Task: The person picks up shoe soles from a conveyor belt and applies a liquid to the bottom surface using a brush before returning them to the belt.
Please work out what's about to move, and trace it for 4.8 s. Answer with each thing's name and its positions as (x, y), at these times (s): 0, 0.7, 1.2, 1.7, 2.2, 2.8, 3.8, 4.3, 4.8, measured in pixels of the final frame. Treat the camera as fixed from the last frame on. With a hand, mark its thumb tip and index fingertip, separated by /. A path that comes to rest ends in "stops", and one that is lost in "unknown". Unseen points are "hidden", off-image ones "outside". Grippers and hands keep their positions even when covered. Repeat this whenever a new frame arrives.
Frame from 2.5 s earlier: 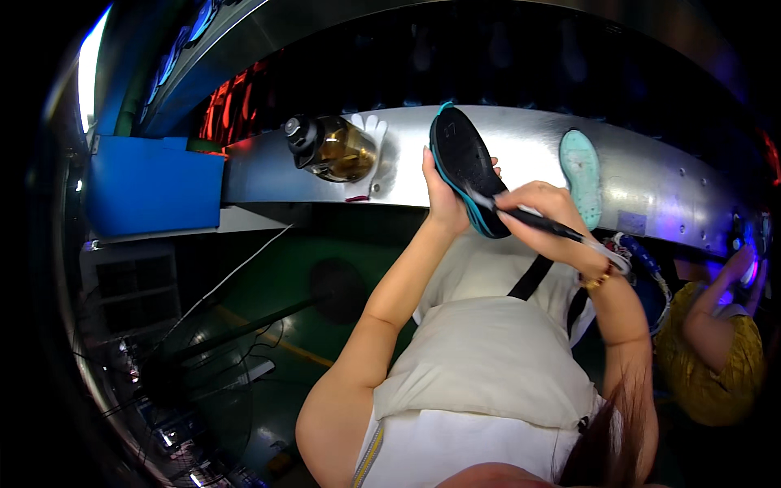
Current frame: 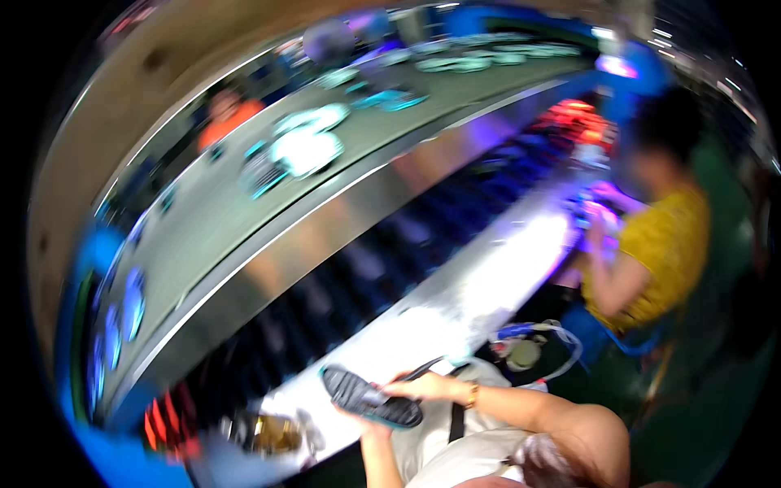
black-handled brush with feed tube: (409, 377) (400, 369) (406, 384) (404, 380) (414, 400) (431, 391) (425, 407) (418, 406) (407, 391)
black shoe sole with teal trim: (370, 398) (348, 376) (324, 392) (325, 387) (378, 371) (381, 405) (354, 396) (338, 396) (335, 377)
left hand: (329, 403)/(357, 380) (308, 385)/(344, 357) (282, 406)/(316, 371) (280, 400)/(318, 362) (349, 388)/(371, 375) (342, 400)/(370, 400) (313, 399)/(348, 369) (291, 401)/(330, 370) (315, 394)/(336, 367)
right hand: (385, 391)/(379, 390) (389, 380)/(384, 378) (403, 401)/(391, 394) (406, 391)/(394, 387) (411, 412)/(399, 408) (431, 405)/(418, 402) (404, 419)/(398, 414) (411, 414)/(399, 409) (397, 404)/(387, 399)

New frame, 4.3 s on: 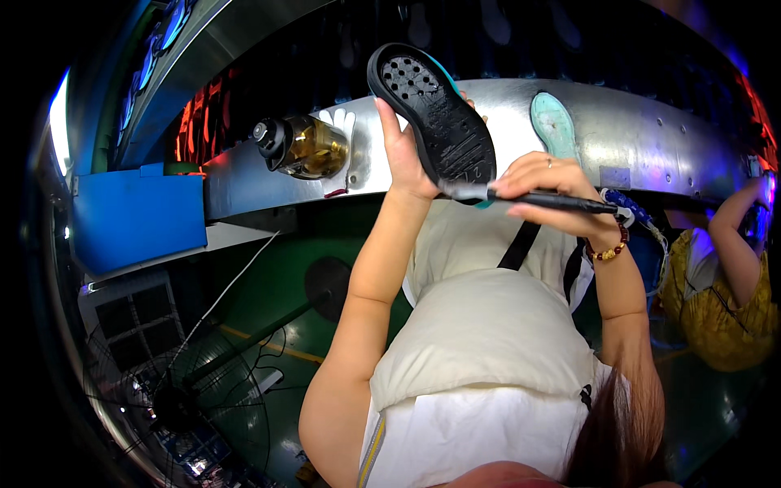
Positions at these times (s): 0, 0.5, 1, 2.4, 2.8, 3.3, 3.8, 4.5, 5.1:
black-handled brush with feed tube: (535, 198) (538, 171) (548, 208) (555, 123) (582, 155) (577, 150) (577, 150) (577, 144) (567, 141)
black shoe sole with teal trim: (439, 122) (453, 97) (466, 93) (487, 139) (302, 15) outside stops
left hand: (371, 102)/(453, 85) (413, 104)/(462, 85) (416, 90)/(469, 79) (448, 123)/(489, 127) (240, 39)/outside outside unknown
right hand: (517, 201)/(511, 185) (515, 177)/(507, 162) (517, 218)/(509, 200) (539, 118)/(539, 110) (597, 149)/(582, 146) (588, 141)/(576, 142) (589, 143)/(578, 142) (587, 138)/(578, 136) (573, 132)/(561, 128)

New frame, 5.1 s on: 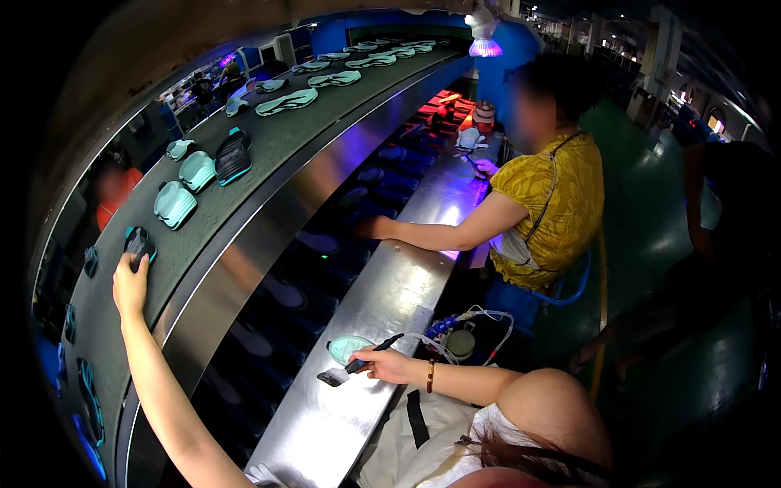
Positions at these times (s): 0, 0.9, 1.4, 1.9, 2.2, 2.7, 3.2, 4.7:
black-handled brush with feed tube: (361, 361) (374, 343) (358, 360) (352, 365) (331, 374) (305, 396) (322, 395) (343, 413)
black shoe sole with teal trim: (139, 248) (197, 406) (350, 458) (328, 445) (311, 421) (317, 415) (317, 429) (279, 409)
left hand: (142, 256)/(133, 261) (219, 463)/(216, 430) (346, 467)/(349, 446) (307, 448)/(322, 431) (282, 435)/(302, 399) (286, 429)/(297, 395) (282, 439)/(302, 404) (278, 439)/(288, 407)
right hand: (357, 354)/(350, 360) (373, 338)/(366, 342) (352, 357)/(345, 360) (349, 363)/(341, 366) (328, 376)/(318, 372) (302, 404)/(293, 398) (322, 414)/(312, 411) (341, 419)/(331, 418)

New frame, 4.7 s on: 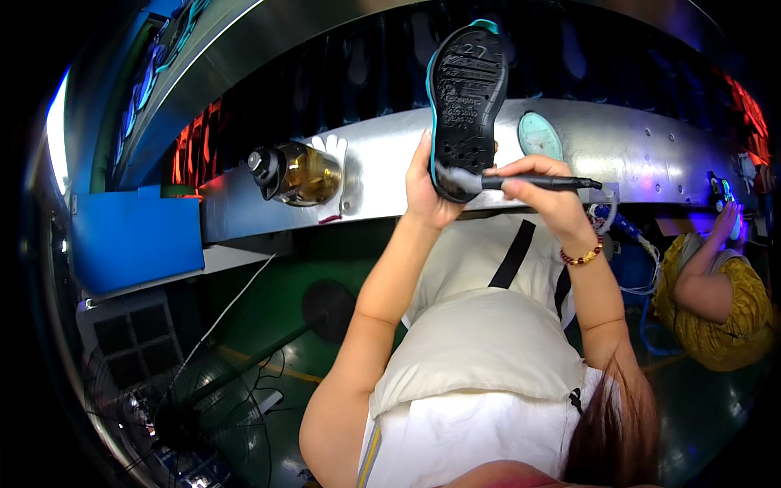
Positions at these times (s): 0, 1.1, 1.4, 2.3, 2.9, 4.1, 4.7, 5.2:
black-handled brush with feed tube: (519, 182) (547, 187) (535, 171) (527, 223) (523, 178) (559, 199) (532, 161) (563, 166)
black shoe sole with teal trim: (466, 110) (465, 166) (461, 169) (432, 144) (447, 107) (476, 176) (470, 161) (230, 7)
left hand: (419, 133)/(467, 119) (405, 140)/(446, 156) (401, 131)/(475, 133) (369, 118)/(444, 107) (401, 120)/(451, 100) (462, 149)/(482, 153) (440, 145)/(477, 149) (178, 39)/outside
right hand: (510, 184)/(500, 172) (533, 203)/(524, 186) (518, 173)/(514, 163) (509, 225)/(500, 211) (512, 185)/(506, 171) (536, 214)/(526, 196) (519, 151)/(518, 147) (575, 158)/(563, 156)

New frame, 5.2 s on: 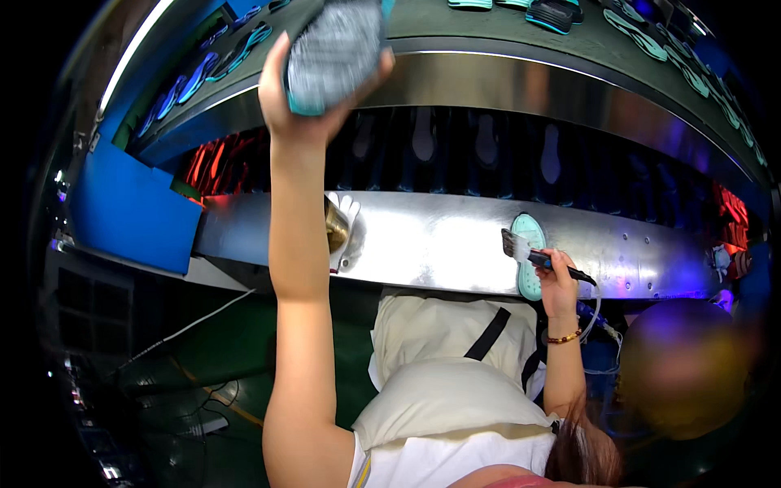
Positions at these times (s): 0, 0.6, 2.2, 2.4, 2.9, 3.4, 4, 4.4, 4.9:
black-handled brush with feed tube: (545, 260) (555, 267) (497, 237) (506, 305) (527, 252) (515, 300) (525, 281) (522, 301) (527, 295)
black shoe sole with teal trim: (338, 51) (294, 43) stops
mint green shoe sole with black trim: hidden outside (475, 262) (448, 248) (465, 248) (432, 216) (440, 204) (499, 222) (490, 260)
left hand: (282, 52)/(346, 27) (455, 11)/outside (438, 232)/(478, 231) (409, 222)/(462, 228) (421, 215)/(483, 225) (376, 202)/(450, 189) (378, 182)/(452, 170) (450, 221)/(483, 222) (463, 238)/(476, 251)
right hand: (556, 254)/(546, 251) (562, 257)/(552, 255) (486, 238)/(485, 230) (489, 304)/(485, 294) (503, 261)/(498, 248) (498, 306)/(495, 292) (512, 285)/(507, 272) (509, 307)/(502, 292) (514, 308)/(508, 294)

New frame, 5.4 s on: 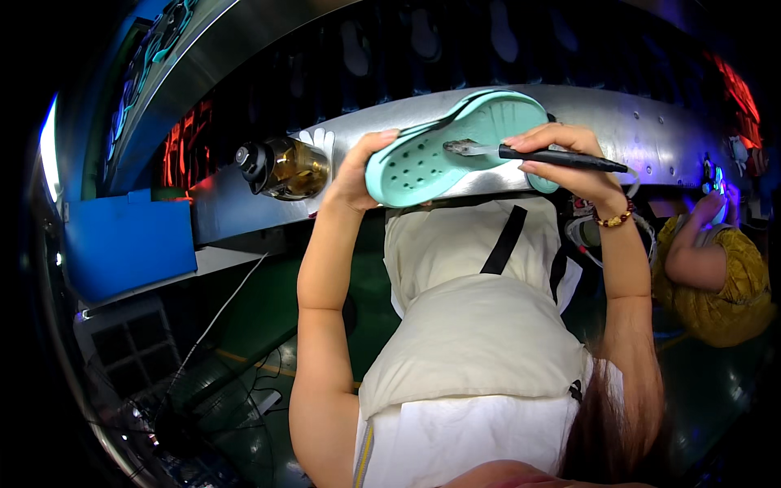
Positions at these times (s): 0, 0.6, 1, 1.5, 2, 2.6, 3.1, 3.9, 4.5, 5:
black-handled brush with feed tube: (537, 155) (503, 154) (507, 159) (478, 154) (476, 157) (493, 138) (530, 159) (508, 151) (511, 182) (513, 205)
mint green shoe sole with black trim: (456, 146) (457, 160) (440, 150) (411, 154) (423, 159) (434, 133) (435, 127) (419, 89) (428, 84) (486, 139)
left hand: (382, 130)/(424, 141) (402, 128)/(465, 122) (378, 127)/(430, 108) (375, 129)/(417, 120) (379, 142)/(417, 126) (380, 112)/(434, 91) (363, 104)/(435, 73) (368, 118)/(418, 82) (372, 104)/(425, 76) (437, 115)/(471, 123)
right hand: (525, 178)/(518, 162) (489, 158)/(487, 147) (478, 173)/(472, 160) (453, 163)/(453, 153) (455, 162)/(453, 154) (487, 141)/(484, 131) (505, 173)/(497, 158) (498, 163)/(488, 150) (495, 188)/(485, 169) (505, 216)/(492, 203)

